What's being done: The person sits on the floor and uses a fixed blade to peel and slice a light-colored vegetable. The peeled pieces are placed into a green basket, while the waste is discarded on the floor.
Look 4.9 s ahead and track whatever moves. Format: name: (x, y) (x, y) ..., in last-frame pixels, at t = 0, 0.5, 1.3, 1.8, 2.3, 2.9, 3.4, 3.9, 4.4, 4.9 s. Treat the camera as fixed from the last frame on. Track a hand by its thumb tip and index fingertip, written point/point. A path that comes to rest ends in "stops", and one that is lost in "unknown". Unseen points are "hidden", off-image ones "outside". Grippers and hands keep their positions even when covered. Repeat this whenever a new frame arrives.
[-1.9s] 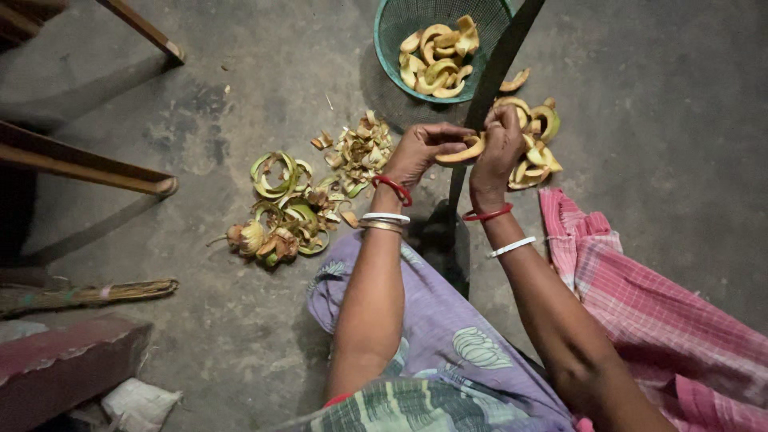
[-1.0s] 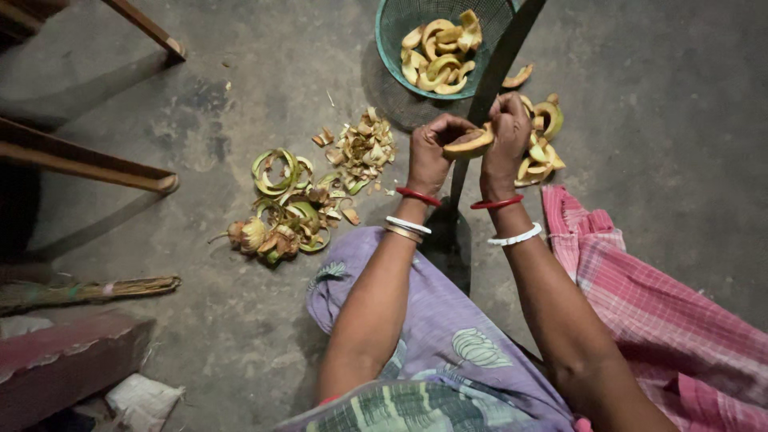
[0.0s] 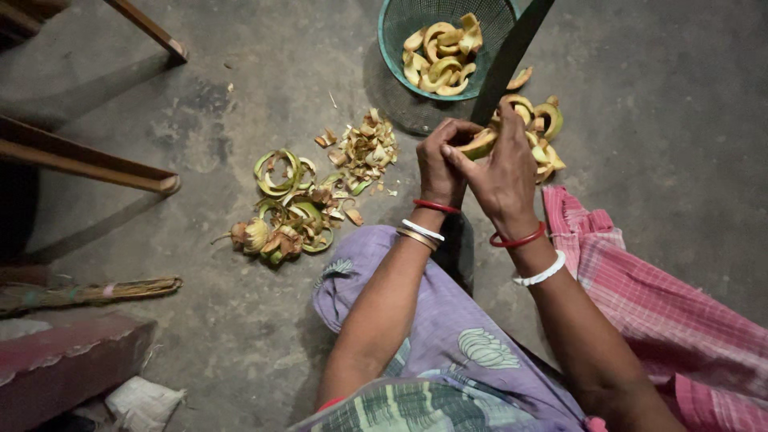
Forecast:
curved pale yellow-green vegetable slice: (478, 144) (488, 145) (506, 137) (498, 144) (503, 119) (503, 97) (496, 85) (555, 118) (535, 139) (521, 122)
thin strip of vegetable peel: hidden hidden (491, 135) (486, 133) (489, 134) (486, 127) (487, 119) (461, 151) hidden hidden
left hand: (471, 134)/(476, 132) (484, 137)/(478, 131) (484, 138)/(477, 133) (480, 135)/(474, 130) (484, 135)/(476, 130) (485, 135)/(477, 128) (482, 135)/(476, 130) (443, 135)/(447, 128) (490, 160)/(480, 153) (480, 142)/(480, 134)
right hand: (445, 152)/(506, 103) (465, 149)/(497, 116) (494, 143)/(503, 106) (511, 127)/(491, 122) (495, 113)/(496, 94) (488, 85)/(485, 68) (484, 74)/(476, 64) (568, 88)/(546, 79) (554, 105)/(535, 94) (558, 125)/(532, 90)

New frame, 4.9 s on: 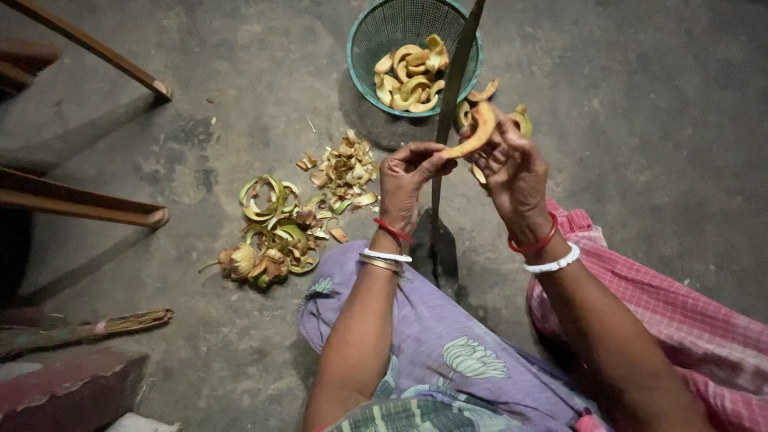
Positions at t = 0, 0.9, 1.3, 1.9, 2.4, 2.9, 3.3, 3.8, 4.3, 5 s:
curved pale yellow-green vegetable slice: (476, 136) (460, 168) (458, 159) (458, 151) (461, 152) (457, 155) (462, 151) (470, 157) (472, 149) (455, 148)
left hand: (442, 157)/(442, 150) (437, 161)/(438, 147) (437, 155)/(438, 143) (440, 147)/(440, 137) (442, 148)/(443, 139) (442, 154)/(441, 141) (439, 154)/(437, 146) (444, 150)/(444, 137) (442, 148)/(443, 138) (440, 146)/(439, 132)
right hand: (509, 136)/(484, 105) (469, 181)/(465, 161) (482, 168)/(465, 150) (487, 154)/(464, 142) (483, 147)/(466, 134) (470, 164)/(461, 149) (475, 160)/(470, 146) (492, 170)/(479, 152) (496, 155)/(482, 138) (460, 163)/(463, 147)

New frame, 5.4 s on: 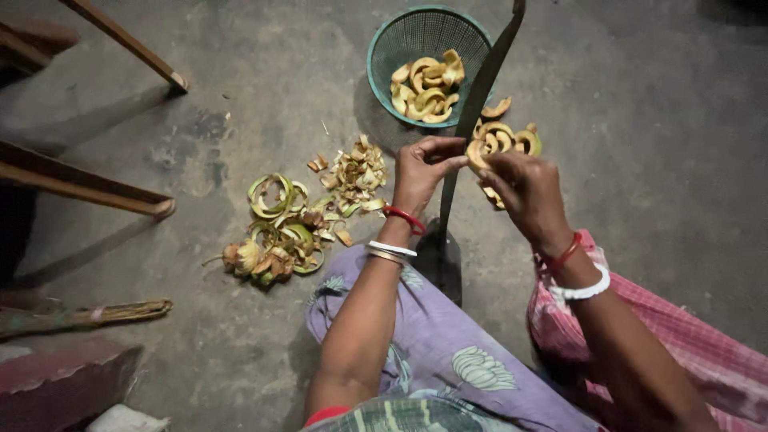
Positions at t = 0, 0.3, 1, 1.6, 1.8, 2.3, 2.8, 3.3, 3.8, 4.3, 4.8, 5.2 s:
curved pale yellow-green vegetable slice: (478, 157) (477, 148) (479, 150) (487, 166) (492, 164) (496, 163) (494, 161) (489, 166) (482, 160) (480, 153) (489, 159) (489, 157)
right hand: (482, 171)/(488, 157) (479, 163)/(485, 151) (475, 166)/(482, 155) (512, 176)/(499, 163) (507, 182)/(496, 162) (516, 175)/(501, 163) (513, 173)/(502, 164) (502, 180)/(497, 162) (481, 178)/(485, 165) (476, 168)/(482, 154) (510, 173)/(489, 158) (504, 172)/(491, 157)

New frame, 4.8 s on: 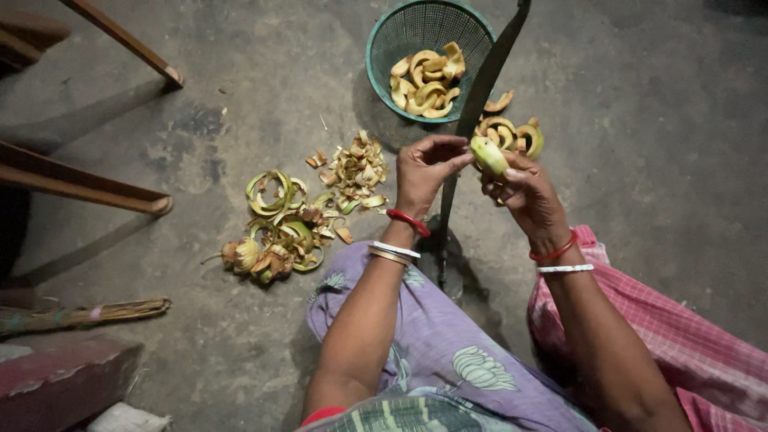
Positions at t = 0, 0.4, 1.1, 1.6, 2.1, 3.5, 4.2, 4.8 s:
curved pale yellow-green vegetable slice: (488, 155) (489, 153) (483, 150) (482, 150) (484, 135) (475, 156) (484, 162) (469, 168)
right hand: (509, 170)/(488, 154) (504, 168)/(490, 153) (492, 167)/(484, 155) (479, 164)/(478, 154) (492, 142)/(478, 138) (478, 176)/(482, 161) (501, 184)/(492, 164) (487, 188)/(480, 166)

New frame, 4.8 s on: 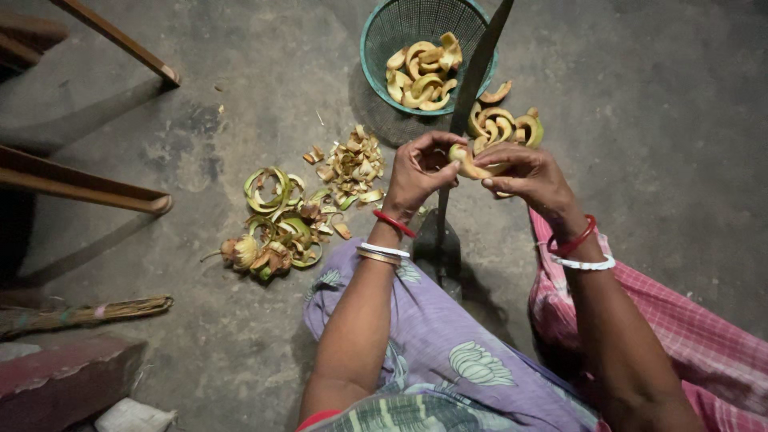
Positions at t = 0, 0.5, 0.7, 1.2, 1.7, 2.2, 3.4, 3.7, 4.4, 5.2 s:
curved pale yellow-green vegetable slice: (468, 164) (463, 173) (464, 176) (467, 173) (463, 174) (461, 173) (473, 154) (471, 141) (474, 138) (464, 147)
left hand: (459, 166)/(463, 143) (453, 171)/(458, 155) (452, 169)/(460, 157) (450, 165)/(466, 152) (455, 171)/(462, 154) (437, 163)/(455, 155) (455, 159)/(458, 141) (456, 153)/(459, 132) (461, 155)/(461, 132) (450, 153)/(450, 135)
right hand: (486, 184)/(479, 162) (481, 192)/(472, 173) (482, 193)/(473, 173) (489, 186)/(478, 171) (483, 190)/(474, 170) (482, 188)/(472, 171) (489, 122)/(477, 144) (486, 105)/(480, 130) (486, 108)/(488, 132) (481, 136)/(465, 143)

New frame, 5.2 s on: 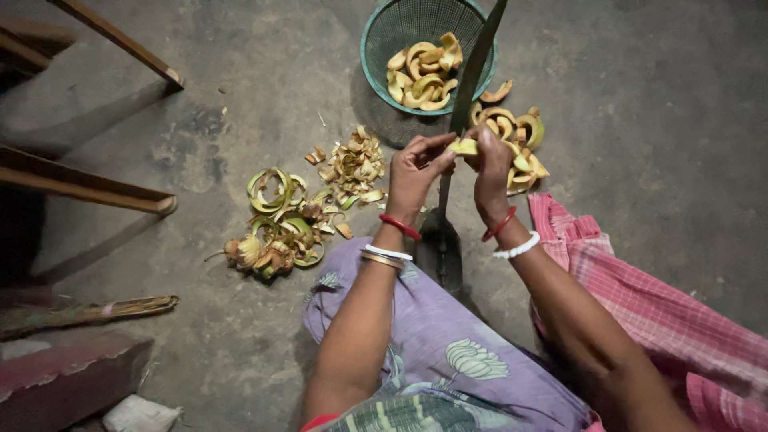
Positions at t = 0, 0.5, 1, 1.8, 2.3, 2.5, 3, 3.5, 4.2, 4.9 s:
curved pale yellow-green vegetable slice: (467, 148) (454, 160) (459, 162) (463, 158) (445, 178) (436, 172) (444, 176) (465, 175) (481, 169) (478, 163)
left hand: (452, 155)/(452, 136) (441, 145)/(447, 131) (448, 142)/(455, 139) (455, 140)/(456, 143) (439, 149)/(448, 157) (423, 143)/(444, 155) (430, 146)/(439, 166) (454, 174)/(448, 146) (453, 148)/(455, 139) (451, 147)/(453, 141)
right hand: (484, 137)/(468, 144) (461, 174)/(475, 145) (463, 172)/(467, 147) (467, 171)/(466, 149) (454, 180)/(462, 166) (463, 180)/(465, 168) (455, 183)/(458, 163) (478, 192)/(468, 173) (496, 196)/(484, 162) (496, 190)/(481, 159)

